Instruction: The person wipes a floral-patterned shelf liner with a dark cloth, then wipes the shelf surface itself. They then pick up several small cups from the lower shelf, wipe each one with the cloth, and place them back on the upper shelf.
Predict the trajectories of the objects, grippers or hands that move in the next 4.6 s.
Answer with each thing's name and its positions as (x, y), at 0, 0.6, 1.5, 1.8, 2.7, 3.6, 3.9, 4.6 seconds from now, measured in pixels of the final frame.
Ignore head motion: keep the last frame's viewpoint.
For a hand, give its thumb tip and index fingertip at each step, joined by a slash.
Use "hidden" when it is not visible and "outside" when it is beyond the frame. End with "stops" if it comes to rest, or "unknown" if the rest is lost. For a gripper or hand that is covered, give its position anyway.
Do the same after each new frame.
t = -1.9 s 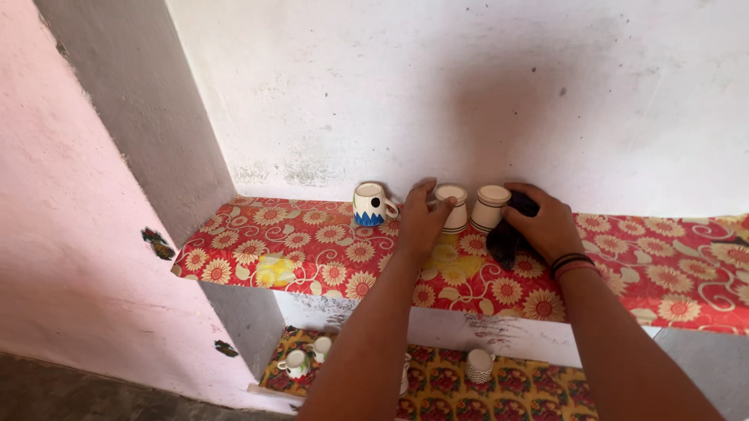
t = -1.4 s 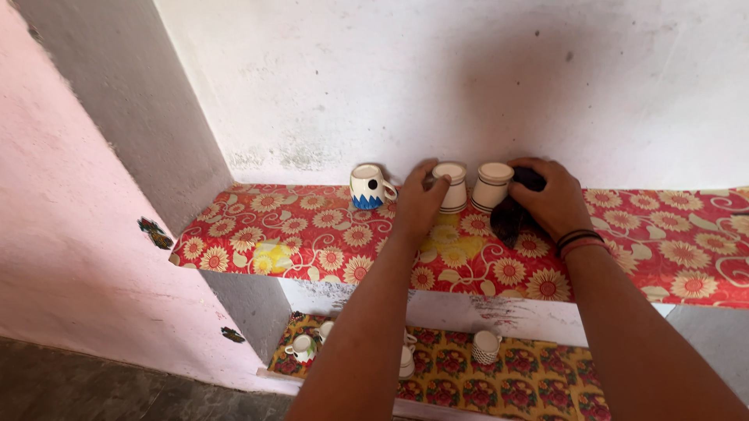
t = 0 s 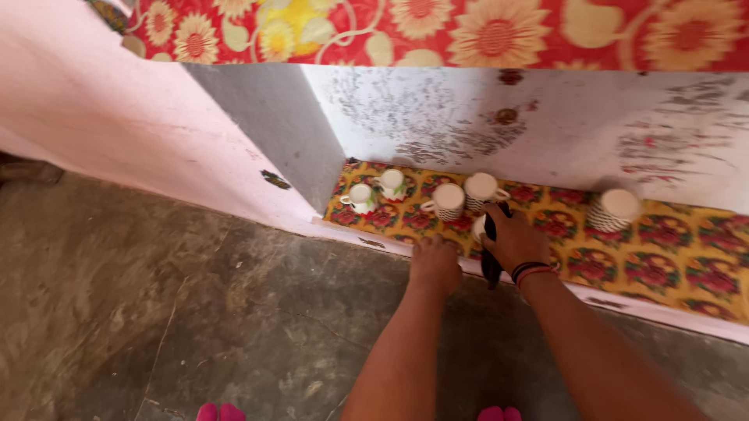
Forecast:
dark cloth: (491, 255) outside outside hidden outside hidden outside outside
cream mug with dark stripes: (482, 229) (673, 387) outside outside hidden outside outside outside
left hand: (454, 270)/(451, 249) (616, 282)/(613, 303) outside outside outside outside outside outside
right hand: (480, 237)/(486, 209) outside/(708, 350) outside unknown

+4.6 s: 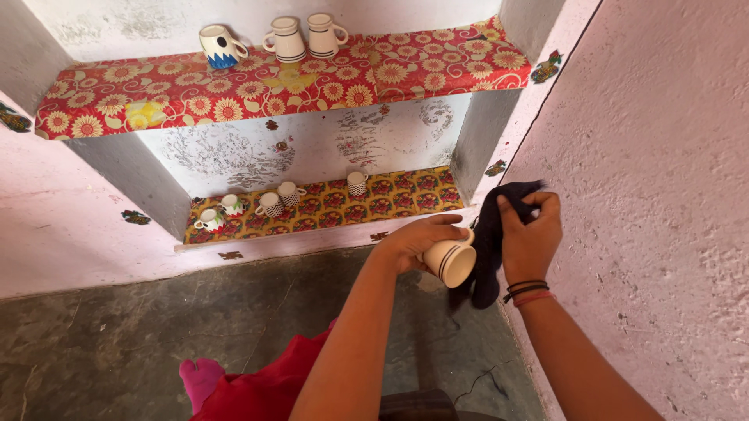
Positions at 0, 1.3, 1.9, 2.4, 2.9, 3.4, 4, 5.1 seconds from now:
dark cloth: (489, 243) (454, 235) (431, 256) (422, 254) (452, 274) (448, 265) (465, 263) (460, 280)
cream mug with dark stripes: (448, 260) (425, 225) (410, 218) (407, 212) (437, 223) (439, 216) (456, 217) (433, 230)
left hand: (464, 231)/(460, 219) (418, 199)/(424, 203) (405, 192)/(413, 197) (407, 178)/(413, 194) (444, 206)/(442, 209) (430, 183)/(431, 196) (453, 201)/(450, 193) (424, 206)/(434, 202)
right hand: (502, 197)/(525, 204) (442, 225)/(451, 209) (425, 262)/(425, 214) (423, 243)/(416, 221) (430, 236)/(427, 231) (440, 240)/(437, 228) (460, 219)/(453, 221) (446, 252)/(440, 230)

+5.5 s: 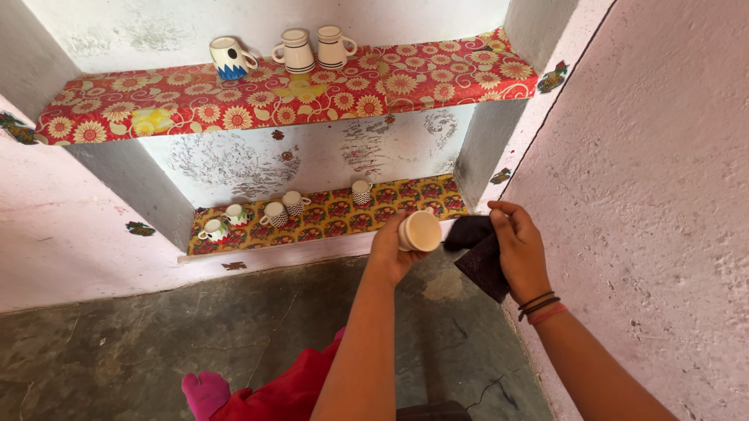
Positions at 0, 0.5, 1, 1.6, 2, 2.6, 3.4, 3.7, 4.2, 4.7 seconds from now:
dark cloth: (480, 254) (457, 274) (472, 266) (479, 289) (469, 254) (474, 256) (489, 239) (478, 276) (467, 285) (449, 269)
cream mug with dark stripes: (419, 232) (435, 237) (444, 233) (442, 231) (425, 225) (447, 222) (459, 225) (462, 232) (467, 245) hidden
left hand: (399, 213)/(412, 215) (425, 204)/(434, 213) (428, 195)/(445, 216) (424, 203)/(445, 209) (404, 216)/(424, 212) (425, 200)/(432, 195) (459, 235)/(457, 230) (463, 240)/(467, 227) (470, 211)/(458, 231) (430, 185)/(443, 218)
right hand: (492, 215)/(487, 207) (445, 271)/(431, 244) (450, 257)/(451, 247) (458, 243)/(454, 237) (447, 236)/(467, 224) (472, 221)/(472, 217) (488, 218)/(495, 210) (485, 215)/(468, 220) (480, 224)/(474, 230) (460, 225)/(451, 210)

